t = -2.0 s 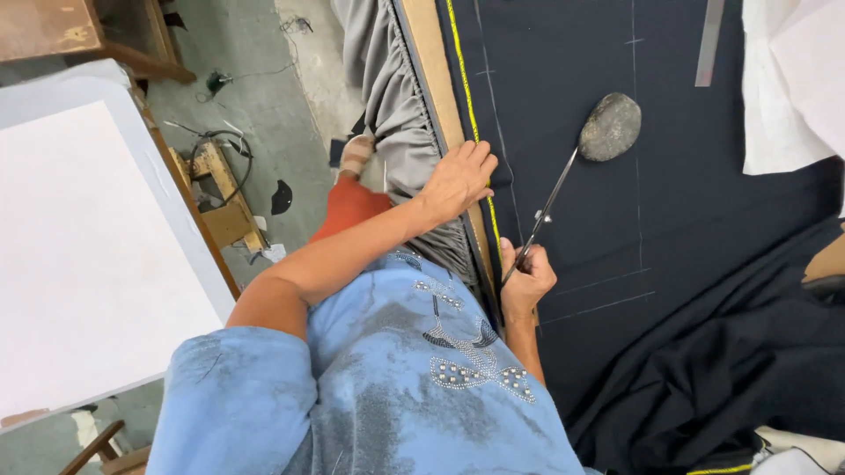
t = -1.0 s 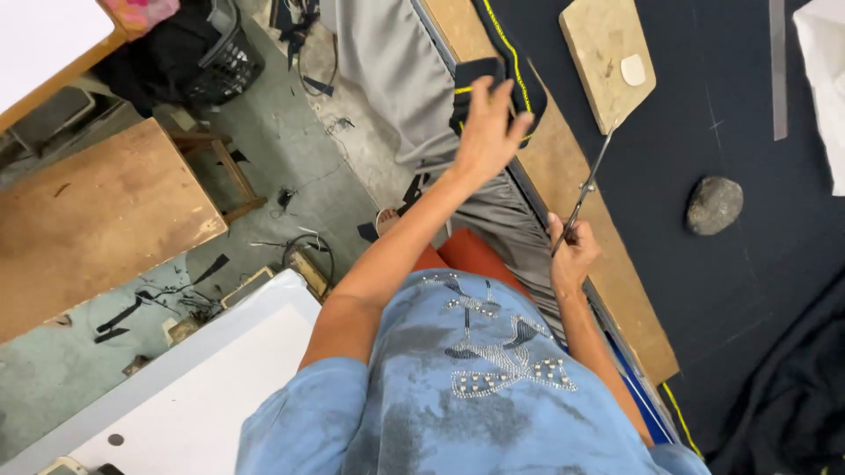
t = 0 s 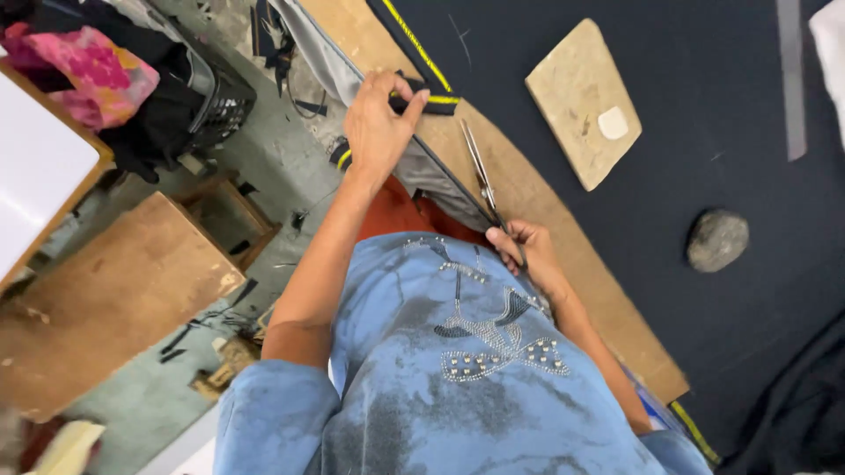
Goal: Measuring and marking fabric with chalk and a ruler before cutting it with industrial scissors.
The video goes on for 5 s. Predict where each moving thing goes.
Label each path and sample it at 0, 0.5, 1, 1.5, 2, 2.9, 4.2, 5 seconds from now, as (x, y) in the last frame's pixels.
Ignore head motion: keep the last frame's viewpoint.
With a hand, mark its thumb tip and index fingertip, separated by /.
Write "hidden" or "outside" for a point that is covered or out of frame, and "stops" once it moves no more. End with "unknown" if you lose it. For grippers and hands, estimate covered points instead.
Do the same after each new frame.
large tailor's scissors: (487, 193) (451, 171) (434, 140) (433, 136) (435, 135) (435, 130) (439, 140) (452, 136)
dark fabric strip with yellow edge: (425, 95) (425, 74) (430, 71) (432, 71) (435, 70) (433, 67) stops
left hand: (421, 89)/(407, 97) (405, 82)/(437, 67) (407, 83)/(438, 64) (411, 80)/(440, 63) (408, 78)/(440, 62) (406, 77)/(440, 61) (418, 75)/(442, 60) (417, 74)/(443, 59)
right hand: (490, 228)/(507, 249) (458, 203)/(446, 234) (408, 169)/(402, 203) (401, 163)/(398, 200) (409, 163)/(400, 199) (408, 155)/(401, 189) (414, 165)/(409, 197) (431, 163)/(428, 195)

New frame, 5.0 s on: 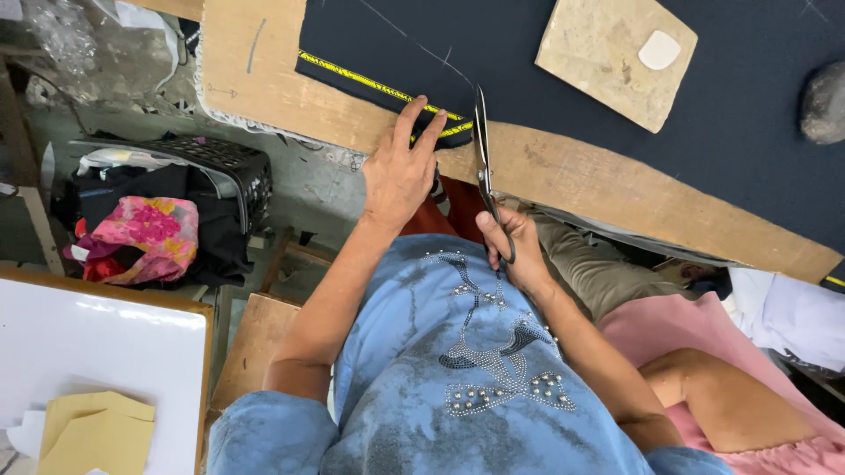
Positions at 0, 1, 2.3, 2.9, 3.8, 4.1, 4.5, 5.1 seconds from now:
large tailor's scissors: (485, 174) (547, 196) (668, 156) (662, 143) (628, 152) (602, 171) (567, 179) (530, 186)
dark fabric strip with yellow edge: (438, 120) (437, 126) (440, 119) (439, 128) (449, 138) (453, 139) (444, 124) (446, 128)
left hand: (424, 140)/(443, 116) (423, 139)/(447, 116) (425, 139)/(452, 120) (420, 145)/(447, 120) (420, 143)/(438, 117) (422, 119)/(426, 111) (423, 91)/(413, 96) (414, 102)/(416, 98)
right hand: (478, 212)/(489, 243) (569, 230)/(593, 241) (703, 183)/(697, 205) (685, 173)/(686, 193) (651, 184)/(669, 200) (624, 194)/(647, 211) (591, 192)/(612, 214) (558, 190)/(569, 224)

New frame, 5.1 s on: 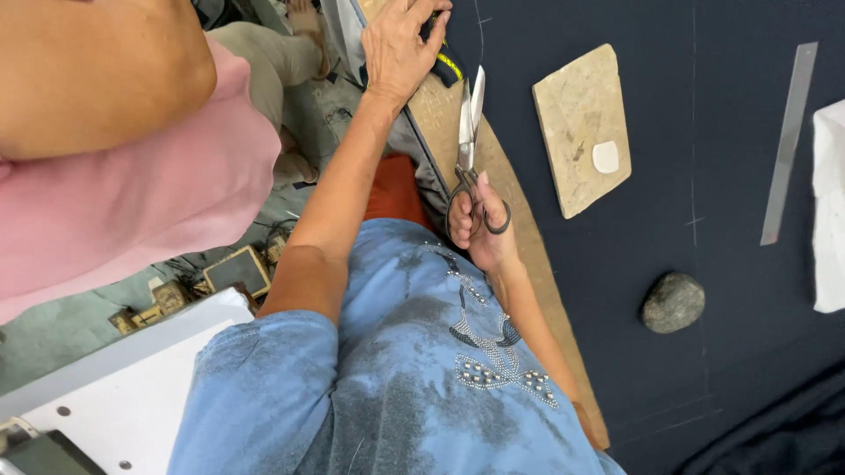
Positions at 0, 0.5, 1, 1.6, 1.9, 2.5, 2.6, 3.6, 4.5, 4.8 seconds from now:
large tailor's scissors: (466, 154) (453, 131) (443, 126) (444, 125) (448, 130) (460, 120) (461, 120) (483, 114) (498, 98) (495, 97)
dark fabric strip with yellow edge: (445, 58) (442, 48) (435, 37) (435, 36) (437, 36) (438, 36) (437, 36) (440, 39) (445, 36) (439, 32)
left hand: (441, 10)/(445, 10) outside outside outside outside outside outside outside stops
right hand: (483, 174)/(468, 213) (442, 160)/(435, 195) (418, 153)/(416, 190) (414, 154)/(416, 189) (418, 159)/(424, 193) (443, 150)/(442, 189) (443, 151)/(445, 189) (472, 150)/(483, 186) (492, 135)/(517, 169) (488, 135)/(518, 162)

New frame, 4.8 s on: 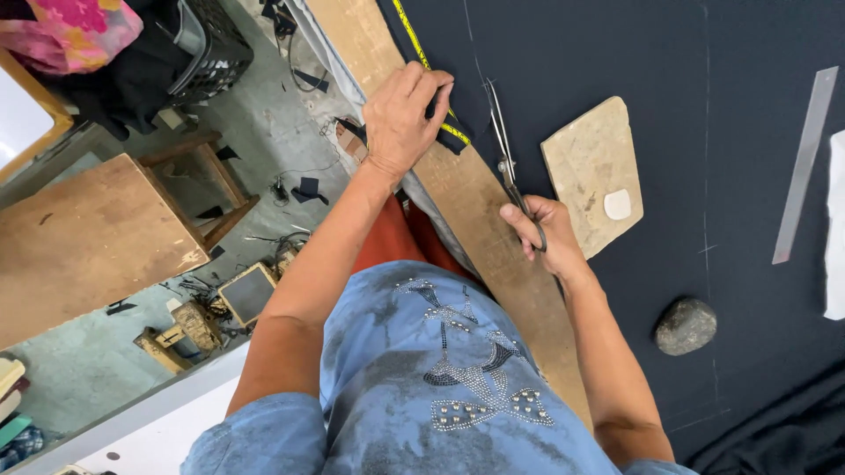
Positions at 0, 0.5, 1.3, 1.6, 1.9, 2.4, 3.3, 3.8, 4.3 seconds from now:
large tailor's scissors: (507, 168) (510, 158) (505, 147) (504, 145) (500, 129) (497, 125) (490, 104) (490, 93) (487, 85)
dark fabric strip with yellow edge: (448, 119) (449, 115) (447, 107) (438, 95) (438, 92) (437, 87) (433, 75) stops
left hand: (444, 77)/(444, 81) (444, 74)/(443, 78) (440, 69)/(443, 64) (432, 50)/(423, 15) (431, 51)/(423, 17) (429, 49)/(421, 14) (426, 45)/(421, 9) stops
right hand: (502, 207)/(534, 232) (510, 195)/(540, 224) (497, 194)/(534, 213) (498, 190)/(537, 211) (494, 173)/(527, 199) (486, 173)/(524, 195) (478, 150)/(505, 173) (482, 138)/(499, 167) (476, 137)/(499, 159)

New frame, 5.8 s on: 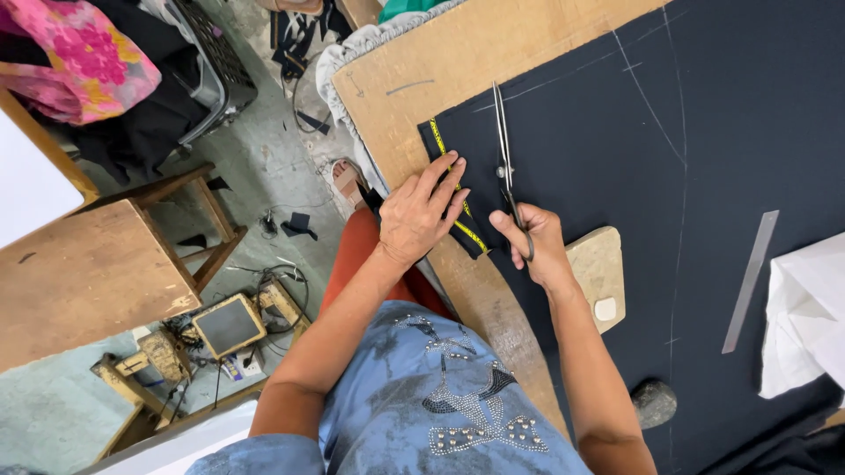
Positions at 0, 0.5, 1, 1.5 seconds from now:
large tailor's scissors: (506, 173) (483, 240) (454, 286) (314, 227)
dark fabric strip with yellow edge: (467, 198) (457, 204) (297, 311) outside
left hand: (464, 185)/(464, 161) (459, 196)/(455, 190) (302, 276)/(288, 279) outside
right hand: (494, 214)/(510, 240) (471, 285)/(493, 299) (456, 321)/(483, 331) (327, 265)/(353, 275)

